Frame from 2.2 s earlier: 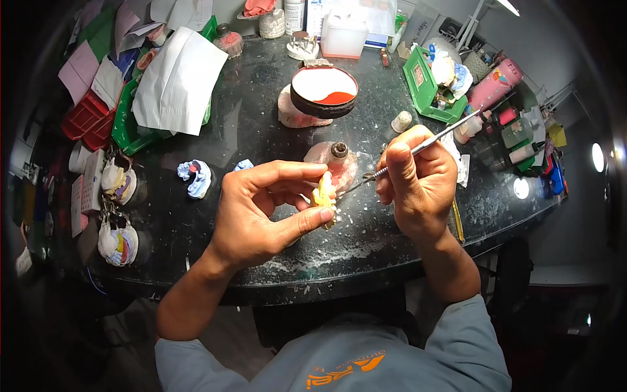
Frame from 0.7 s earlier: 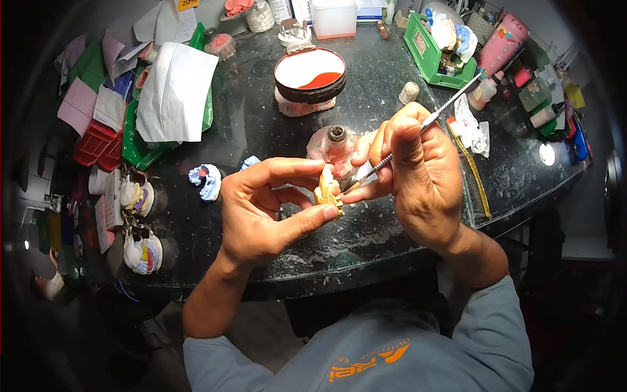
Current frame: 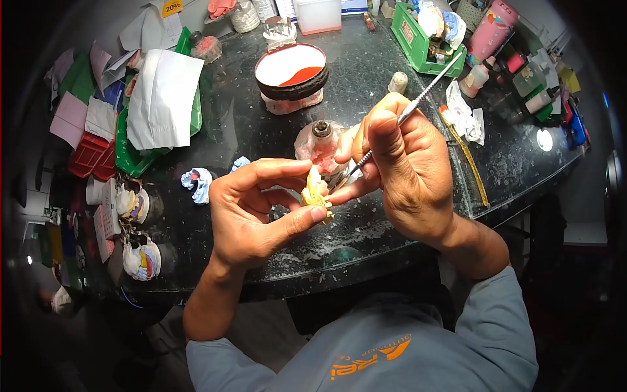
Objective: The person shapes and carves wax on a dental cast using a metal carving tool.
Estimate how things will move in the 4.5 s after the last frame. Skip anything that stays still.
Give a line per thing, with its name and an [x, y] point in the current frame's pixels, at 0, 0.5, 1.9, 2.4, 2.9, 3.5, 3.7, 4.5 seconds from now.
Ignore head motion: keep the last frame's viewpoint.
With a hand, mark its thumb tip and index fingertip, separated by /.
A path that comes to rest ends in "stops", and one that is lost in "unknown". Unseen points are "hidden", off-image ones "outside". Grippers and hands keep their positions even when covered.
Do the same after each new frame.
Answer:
yellow dental cast with pink wax: [316, 194] [317, 194] [316, 195] [315, 195] [316, 194] [316, 192] [317, 185] [301, 175]
metal wax carving tool: [398, 122] hidden [398, 125] [399, 125] [401, 126] [413, 125] [427, 128] [389, 182]
left hand: [320, 212]/[309, 163] [319, 214]/[310, 163] [319, 212]/[305, 162] [320, 213]/[306, 163] [319, 212]/[305, 163] [316, 208]/[301, 157] [314, 202]/[294, 154] [303, 196]/[265, 167]

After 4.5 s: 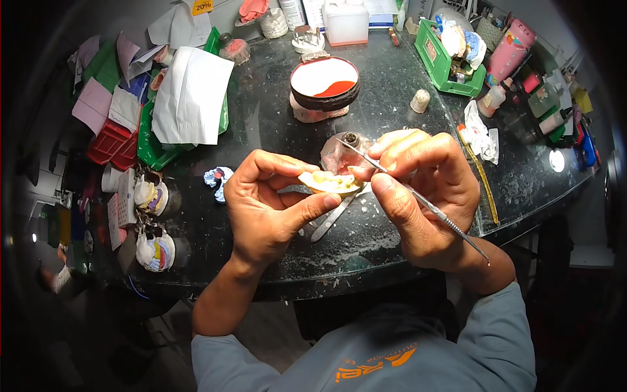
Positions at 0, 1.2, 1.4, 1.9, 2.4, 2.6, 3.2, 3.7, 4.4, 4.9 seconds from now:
yellow dental cast with pink wax: [331, 182] [322, 181] [318, 182] [326, 179] [323, 174] [318, 171] [324, 182] [385, 277] [386, 293] [386, 294]
metal wax carving tool: [413, 194] [398, 221] [390, 224] [403, 222] [475, 225] [498, 299] outside [471, 242] [467, 250] [467, 253]
left hand: [332, 202]/[297, 172] [329, 204]/[289, 181] [329, 205]/[288, 182] [327, 201]/[289, 180] [325, 199]/[286, 174] [318, 194]/[280, 174] [325, 205]/[287, 184] [381, 292]/[355, 277] [380, 304]/[369, 283] [381, 304]/[371, 285]
right hand: [381, 182]/[394, 164] [365, 203]/[378, 198] [364, 210]/[377, 204] [375, 203]/[389, 196] [440, 240]/[441, 185] outside/[493, 263] outside/[458, 384] [450, 226]/[457, 221] [449, 230]/[454, 231] [450, 232]/[455, 233]

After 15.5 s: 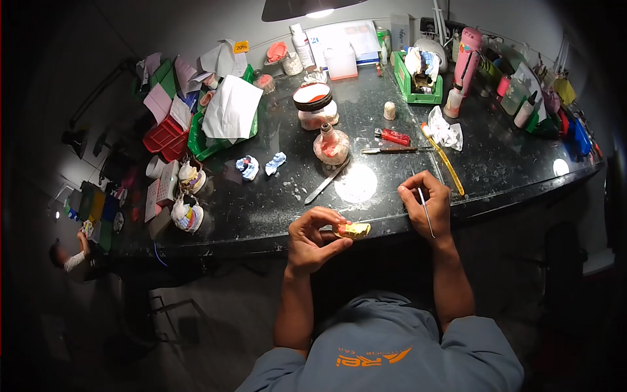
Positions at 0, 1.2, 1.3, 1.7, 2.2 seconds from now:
yellow dental cast with pink wax: [354, 230] [354, 230] [354, 230] [354, 229] [344, 210]
metal wax carving tool: [424, 204] [424, 204] [424, 204] [422, 204] [400, 210]

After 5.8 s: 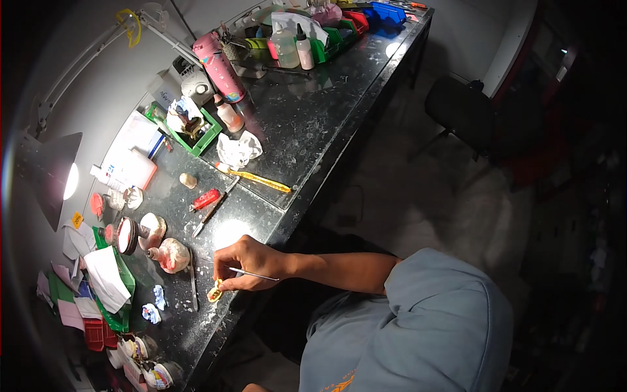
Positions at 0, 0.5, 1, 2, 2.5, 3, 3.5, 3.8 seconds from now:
yellow dental cast with pink wax: hidden hidden [213, 290] [203, 303] [203, 309] [185, 311] [135, 285] [146, 282]
metal wax carving tool: hidden hidden [254, 270] [224, 274] [212, 286] [186, 272] [159, 232] [165, 251]

